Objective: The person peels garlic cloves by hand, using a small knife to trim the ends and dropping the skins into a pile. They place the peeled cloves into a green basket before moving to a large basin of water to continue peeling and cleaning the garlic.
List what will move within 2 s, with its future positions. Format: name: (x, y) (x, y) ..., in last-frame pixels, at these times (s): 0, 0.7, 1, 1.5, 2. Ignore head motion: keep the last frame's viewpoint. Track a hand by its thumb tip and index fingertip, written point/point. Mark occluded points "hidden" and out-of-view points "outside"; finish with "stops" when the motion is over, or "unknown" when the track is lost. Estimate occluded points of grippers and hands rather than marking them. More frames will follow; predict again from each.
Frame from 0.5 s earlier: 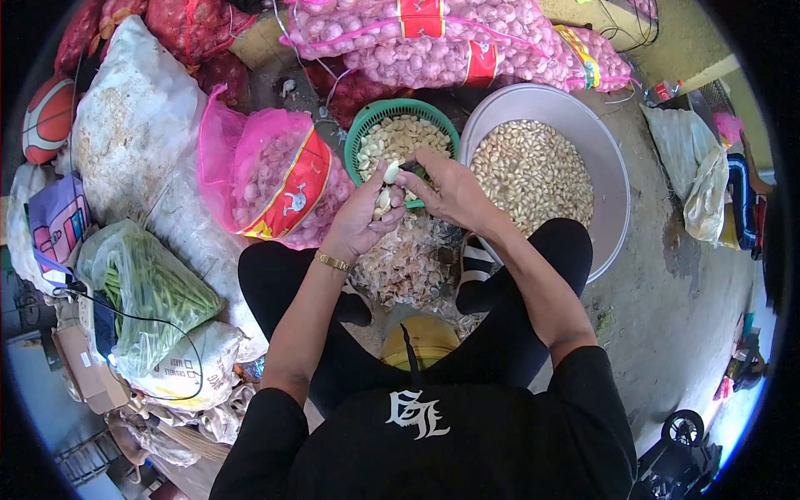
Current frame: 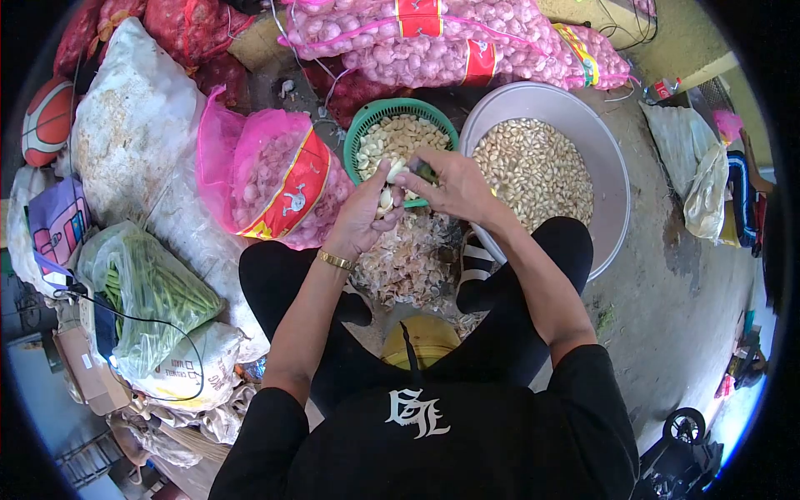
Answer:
small knife: (421, 170) (414, 169) (417, 170) (422, 170) (439, 145)
left hand: (382, 161)/(395, 183) (380, 158)/(396, 180) (376, 153)/(394, 173) (371, 159)/(387, 181) (389, 200)/(386, 203)
right hand: (405, 179)/(416, 168) (401, 178)/(413, 167) (400, 190)/(413, 180) (392, 175)/(397, 159) (409, 146)/(408, 146)

